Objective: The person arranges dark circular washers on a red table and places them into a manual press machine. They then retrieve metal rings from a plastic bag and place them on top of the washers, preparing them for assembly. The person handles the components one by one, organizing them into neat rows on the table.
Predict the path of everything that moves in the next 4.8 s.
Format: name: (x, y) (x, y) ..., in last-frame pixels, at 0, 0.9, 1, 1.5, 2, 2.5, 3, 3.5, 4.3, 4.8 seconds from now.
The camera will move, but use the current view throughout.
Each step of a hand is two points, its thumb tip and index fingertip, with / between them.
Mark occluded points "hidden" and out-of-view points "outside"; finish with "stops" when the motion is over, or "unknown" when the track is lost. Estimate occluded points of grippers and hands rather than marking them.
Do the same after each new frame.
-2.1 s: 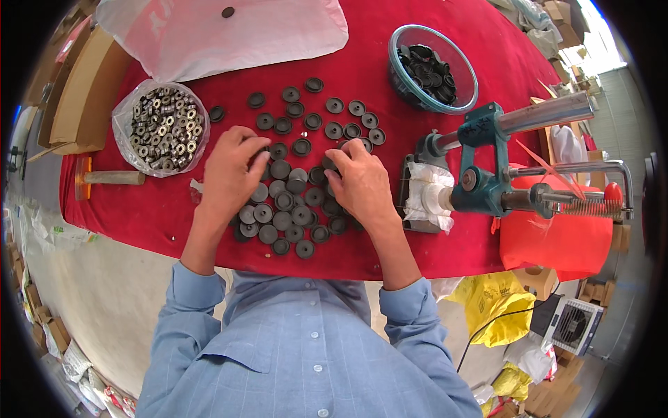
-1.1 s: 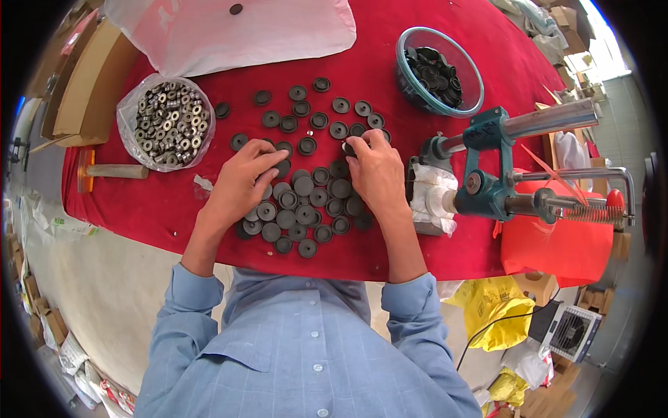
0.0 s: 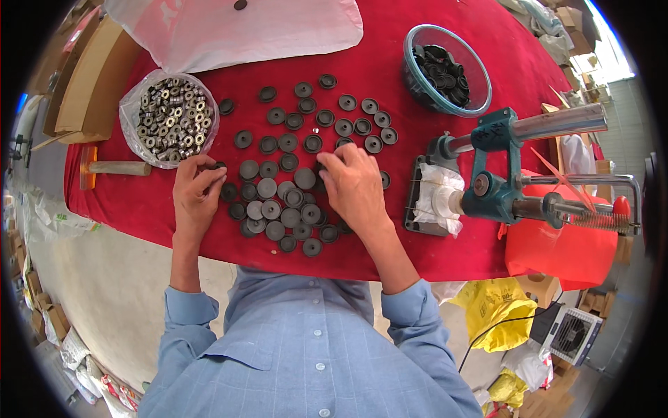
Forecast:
left hand: (220, 176)/(222, 166) (252, 176)/(255, 158) (249, 174)/(254, 158) (261, 169)/(256, 152) (306, 193)/(304, 172) (301, 163)/(302, 152) (339, 205)/(352, 181) (337, 195)/(338, 182) (295, 182)/(303, 173) (252, 222)/(249, 205)
right hand: (323, 175)/(323, 159) (314, 185)/(309, 169) (325, 184)/(322, 170) (330, 179)/(331, 162) (340, 164)/(343, 144) (360, 159)/(366, 147) (358, 194)/(359, 180) (386, 162)/(385, 152) (363, 215)/(368, 199) (346, 201)/(350, 186)

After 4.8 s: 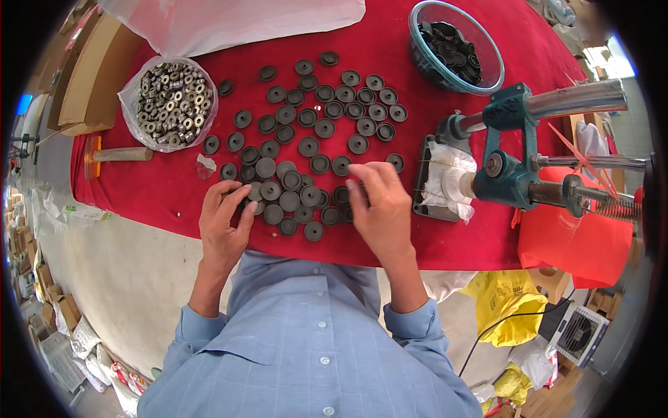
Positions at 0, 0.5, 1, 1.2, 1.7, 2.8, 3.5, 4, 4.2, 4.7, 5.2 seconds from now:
dark round washer: hidden (268, 171) (205, 182) (196, 191) stops
dark round washer: hidden hidden hidden hidden hidden (287, 204) (388, 206) (393, 216) stops
left hand: (253, 204)/(249, 187) (276, 184)/(274, 156) (223, 186)/(209, 172) (207, 195)/(196, 183) (263, 204)/(260, 184) (250, 214)/(248, 193) (262, 209)/(267, 185) (257, 214)/(268, 192) (254, 205)/(263, 187) (274, 229)/(273, 207) (272, 224)/(272, 206)
right hand: (350, 182)/(353, 166) (304, 190)/(306, 172) (301, 180)/(300, 155) (289, 183)/(290, 166) (285, 197)/(285, 182) (298, 218)/(290, 193) (385, 216)/(396, 197) (385, 222)/(393, 207) (347, 220)/(352, 197) (315, 211)/(318, 198) (310, 194)/(314, 184)

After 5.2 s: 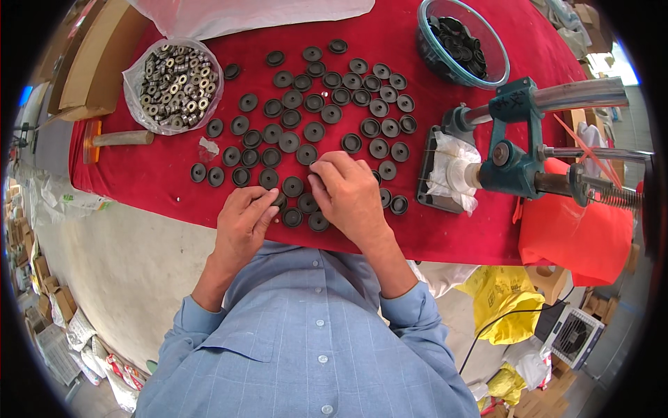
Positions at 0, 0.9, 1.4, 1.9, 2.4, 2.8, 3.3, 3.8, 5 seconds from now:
dark round washer: (232, 71) (232, 71) (232, 71) (232, 71) (232, 71) (232, 71) (245, 67) (259, 63) hidden
dark round washer: (274, 59) (274, 59) (274, 59) (274, 59) (274, 59) (274, 59) (283, 48) (379, 40) hidden
left hand: (274, 210)/(275, 192) (216, 196)/(195, 173) (272, 219)/(224, 157) (248, 182)/(217, 139) (242, 100)/(240, 89) (205, 100)/(199, 94) (235, 82)/(239, 61) (266, 70)/(269, 60) (301, 40)/(312, 42)
right hand: (314, 180)/(318, 170) (358, 229)/(366, 209) (345, 212)/(386, 169) (386, 140)/(406, 113) (337, 53)/(342, 38) (325, 34)/(318, 25) (272, 56)/(285, 47) (380, 28)/(372, 24) (342, 99)/(339, 85)

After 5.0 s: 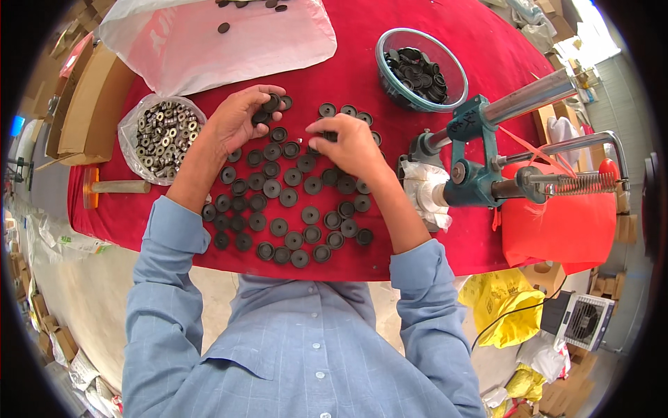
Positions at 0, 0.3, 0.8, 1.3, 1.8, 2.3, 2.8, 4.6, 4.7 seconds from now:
left hand: (272, 93)/(282, 92) (282, 125)/(286, 115) (273, 135)/(275, 124) (273, 108)/(290, 101) (403, 29)/(409, 30) (327, 146)/(332, 131) (329, 123)/(331, 112) (275, 187)/(275, 167) (276, 186)/(275, 167)
right hand: (314, 143)/(310, 130) (315, 152)/(316, 138) (286, 158)/(294, 143) (299, 134)/(306, 123) (423, 70)/(431, 55) (371, 159)/(382, 143) (358, 167)/(346, 147) (339, 160)/(338, 151) (346, 153)/(341, 147)

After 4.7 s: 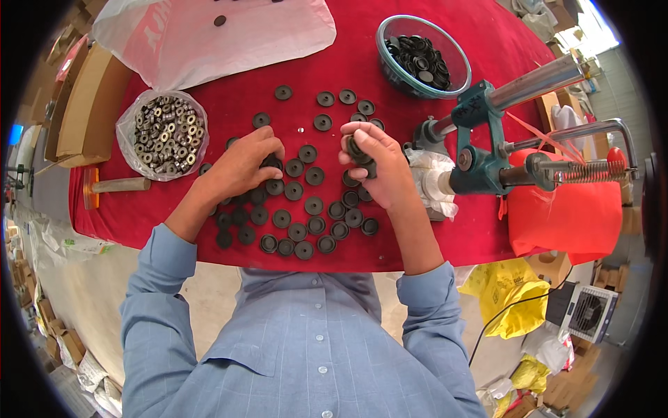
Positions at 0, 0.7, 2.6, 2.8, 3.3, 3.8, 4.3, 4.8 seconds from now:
left hand: (278, 177)/(277, 157) (186, 139)/(187, 158) (243, 225)/(241, 207) (242, 224)/(238, 207) (242, 213)/(233, 201) (363, 38)/(362, 36) (440, 21)/(426, 11) (314, 148)/(310, 136)
right hand: (350, 141)/(344, 135) (252, 158)/(253, 141) (266, 197)/(258, 186) (273, 197)/(257, 187) (267, 199)/(260, 190) (422, 39)/(436, 33) (392, 151)/(399, 132) (344, 206)/(355, 191)

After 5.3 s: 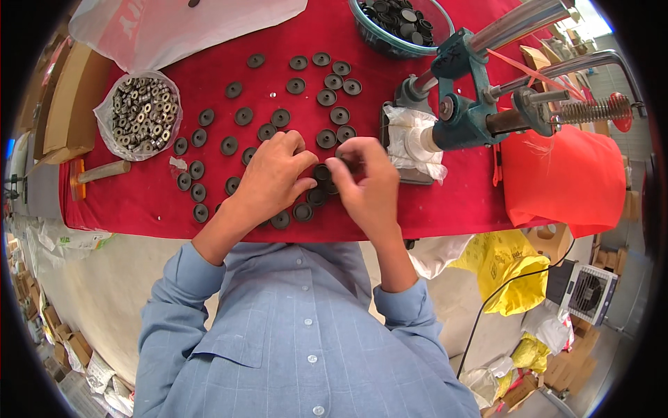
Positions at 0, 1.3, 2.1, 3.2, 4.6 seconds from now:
left hand: (308, 184)/(312, 162) (252, 206)/(250, 194) (245, 229)/(238, 206) (263, 232)/(255, 209) (228, 236)/(170, 186)
right hand: (333, 164)/(344, 152) (318, 210)/(316, 186) (303, 224)/(302, 204) (293, 206)/(294, 189) (303, 228)/(341, 169)

